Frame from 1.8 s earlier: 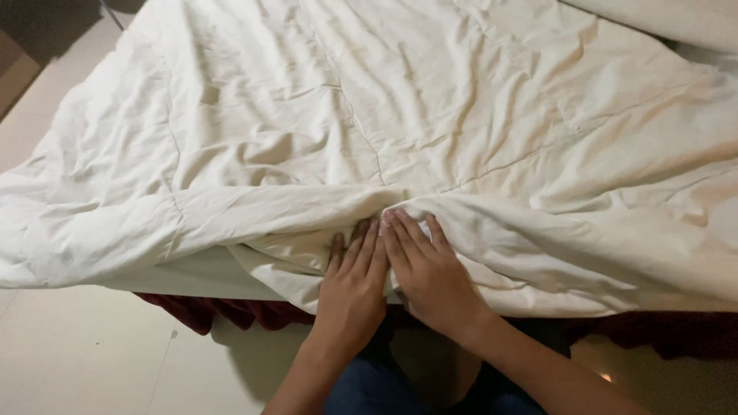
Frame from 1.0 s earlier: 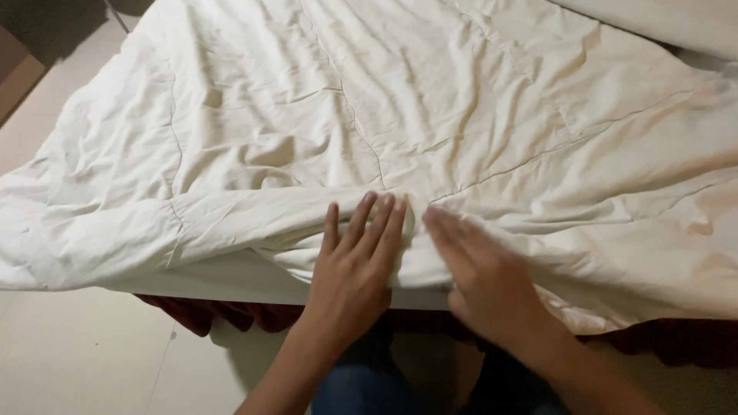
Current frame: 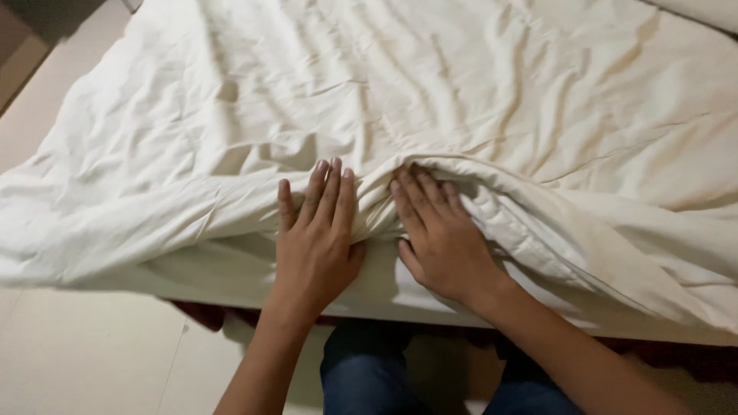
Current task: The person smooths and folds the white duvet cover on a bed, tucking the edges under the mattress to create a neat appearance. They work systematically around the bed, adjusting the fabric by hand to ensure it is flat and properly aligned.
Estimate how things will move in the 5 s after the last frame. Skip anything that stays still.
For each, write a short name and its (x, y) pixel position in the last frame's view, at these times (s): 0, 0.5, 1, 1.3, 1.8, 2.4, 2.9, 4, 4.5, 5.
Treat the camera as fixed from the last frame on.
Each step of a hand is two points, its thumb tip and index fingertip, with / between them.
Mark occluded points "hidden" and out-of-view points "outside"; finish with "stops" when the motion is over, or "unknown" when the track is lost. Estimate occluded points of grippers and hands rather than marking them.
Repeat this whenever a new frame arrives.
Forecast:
white duvet: (404, 115) (380, 112) (386, 111) (388, 113) (405, 115) (384, 97) (383, 109) (402, 108) (411, 96) (419, 78)
left hand: (351, 236)/(346, 171) (361, 221)/(347, 177) (345, 231)/(347, 190) (332, 209)/(328, 171) (327, 252)/(352, 193) (328, 231)/(310, 175) (314, 241)/(297, 195) (299, 269)/(286, 213) (298, 268)/(297, 214) (295, 272)/(285, 208)
right hand: (397, 245)/(391, 185) (375, 223)/(342, 166) (386, 250)/(368, 186) (400, 242)/(373, 196) (439, 262)/(398, 201) (334, 238)/(319, 182) (322, 254)/(319, 206) (339, 273)/(327, 224) (308, 273)/(302, 210) (315, 272)/(296, 213)

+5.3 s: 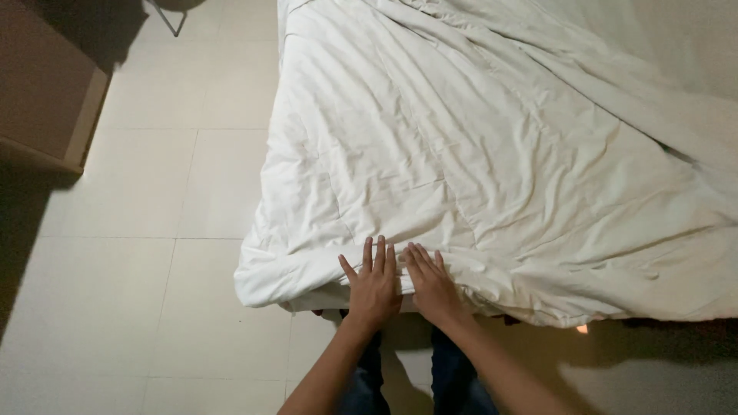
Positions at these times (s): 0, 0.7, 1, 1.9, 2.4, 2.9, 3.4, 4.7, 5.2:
white duvet: (484, 167) (463, 181) (462, 184) (469, 173) (469, 181) (461, 187) (462, 179) (449, 190) (455, 196)
left hand: (394, 281)/(390, 246) (379, 299)/(376, 261) (365, 299)/(364, 264) (362, 316)/(361, 273) (371, 263)/(364, 233) (363, 292)/(353, 260) (360, 302)/(355, 275) (342, 301)/(325, 269) (329, 322)/(326, 294)
right hand: (422, 285)/(407, 250) (384, 287)/(370, 260) (386, 285)/(379, 262) (388, 307)/(373, 274) (379, 276)/(374, 240) (388, 277)/(378, 241) (376, 290)/(368, 267) (364, 287)/(352, 263) (357, 327)/(343, 288)

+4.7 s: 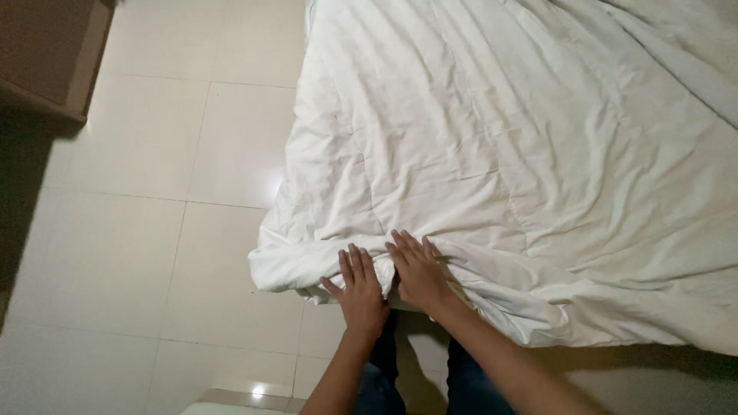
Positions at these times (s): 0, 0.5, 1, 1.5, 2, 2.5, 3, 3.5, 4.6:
white duvet: (513, 167) (521, 173) (523, 174) (507, 187) (522, 179) (502, 177) (508, 158) (502, 133) (460, 99)
left hand: (378, 288)/(361, 251) (364, 310)/(363, 280) (399, 323)/(402, 287) (414, 283)/(413, 253) (418, 325)/(418, 308) (440, 279)/(448, 247) (445, 289)/(450, 269) (439, 327)/(447, 292) (372, 349)/(418, 330)
right hand: (404, 274)/(391, 247) (395, 316)/(381, 273) (415, 330)/(414, 297) (436, 290)/(451, 253) (451, 311)/(445, 295) (459, 299)/(469, 258) (480, 303)/(473, 273) (475, 314)/(493, 292) (407, 392)/(458, 410)

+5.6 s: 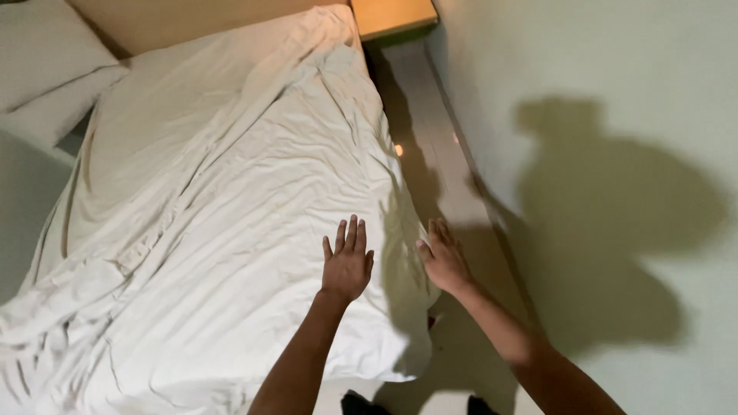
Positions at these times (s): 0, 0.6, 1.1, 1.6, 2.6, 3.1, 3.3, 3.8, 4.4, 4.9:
white duvet: (259, 236) (259, 236) (259, 236) (259, 236) (259, 236) (275, 201) (281, 203) (285, 200) (292, 196) (297, 196)
left hand: (371, 253)/(359, 222) (375, 281)/(368, 248) (412, 246)/(396, 218) (443, 236)/(416, 214) (417, 196)/(396, 184) (394, 167)/(380, 153) (397, 165)/(387, 151) (398, 169)/(387, 151) (429, 171)/(418, 158) (415, 177)/(397, 165)
right hand: (421, 247)/(435, 226) (427, 280)/(442, 256) (451, 243)/(460, 220) (466, 211)/(459, 186) (414, 175)/(397, 163) (395, 155)/(381, 147) (396, 155)/(384, 151) (397, 150)/(389, 150) (428, 158)/(417, 156) (421, 178)/(400, 159)

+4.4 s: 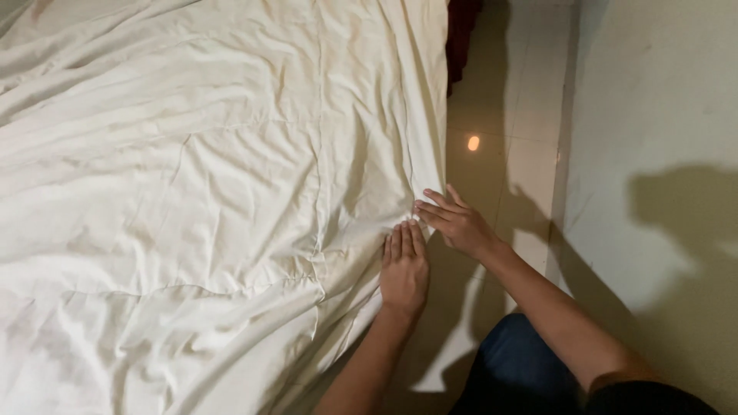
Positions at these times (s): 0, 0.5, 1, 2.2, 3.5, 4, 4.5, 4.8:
white duvet: (208, 173) (215, 176) (223, 179) (223, 162) (216, 173) (249, 180) (253, 174) (278, 156)
left hand: (418, 253)/(410, 221) (369, 266)/(342, 226) (348, 266)/(334, 238) (431, 224)/(402, 184) (423, 191)/(404, 147) (349, 218)/(315, 195) (338, 229)/(315, 201) (314, 284)/(265, 257)
right hand: (434, 223)/(415, 212) (395, 258)/(367, 212) (366, 234)/(334, 231) (454, 187)/(424, 157) (434, 170)/(416, 141) (381, 204)/(335, 182) (357, 225)/(316, 193) (327, 261)/(292, 224)

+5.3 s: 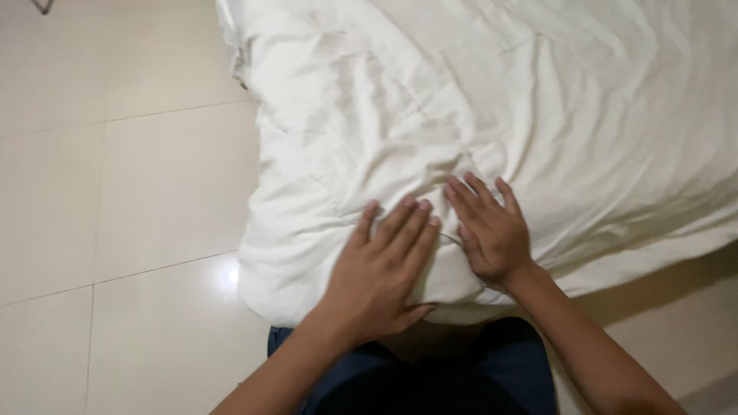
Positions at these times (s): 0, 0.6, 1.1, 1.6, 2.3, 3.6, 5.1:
white duvet: (479, 115) (423, 130) (363, 104) (346, 114) (350, 126) (381, 123) (400, 126)
left hand: (429, 309)/(433, 220) (411, 279)/(418, 227) (371, 295)/(409, 233) (376, 274)/(395, 226) (304, 279)/(321, 246) (364, 271)/(369, 233) (354, 245)/(360, 216)
right hand: (459, 223)/(448, 186) (442, 257)/(433, 220) (429, 302)/(426, 242) (355, 306)/(391, 261) (358, 283)/(350, 235) (383, 263)/(395, 232) (375, 269)/(374, 232)

